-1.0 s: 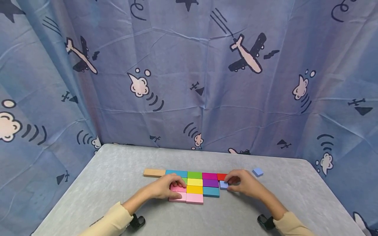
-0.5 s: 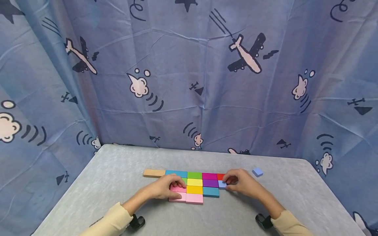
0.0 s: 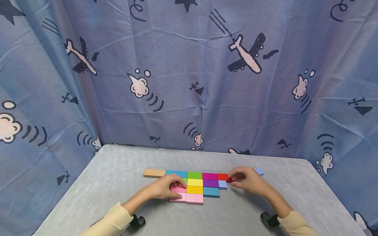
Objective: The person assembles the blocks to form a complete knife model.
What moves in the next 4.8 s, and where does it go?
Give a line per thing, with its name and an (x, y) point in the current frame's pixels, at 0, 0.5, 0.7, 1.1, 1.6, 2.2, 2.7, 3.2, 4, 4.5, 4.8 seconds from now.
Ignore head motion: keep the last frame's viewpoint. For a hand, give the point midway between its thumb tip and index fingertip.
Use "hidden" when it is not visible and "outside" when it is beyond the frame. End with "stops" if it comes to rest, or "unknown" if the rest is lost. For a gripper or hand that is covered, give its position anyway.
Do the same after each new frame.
small light blue square block: (259, 171) (259, 171) (259, 171) (258, 172) (256, 173) (250, 176) (237, 183) (224, 188) (210, 198) (208, 199) (208, 199)
right hand: (236, 181) (262, 170) (265, 169) (262, 170) (260, 172) (254, 176) (242, 183) (229, 189) (215, 199) (212, 200) (212, 200)

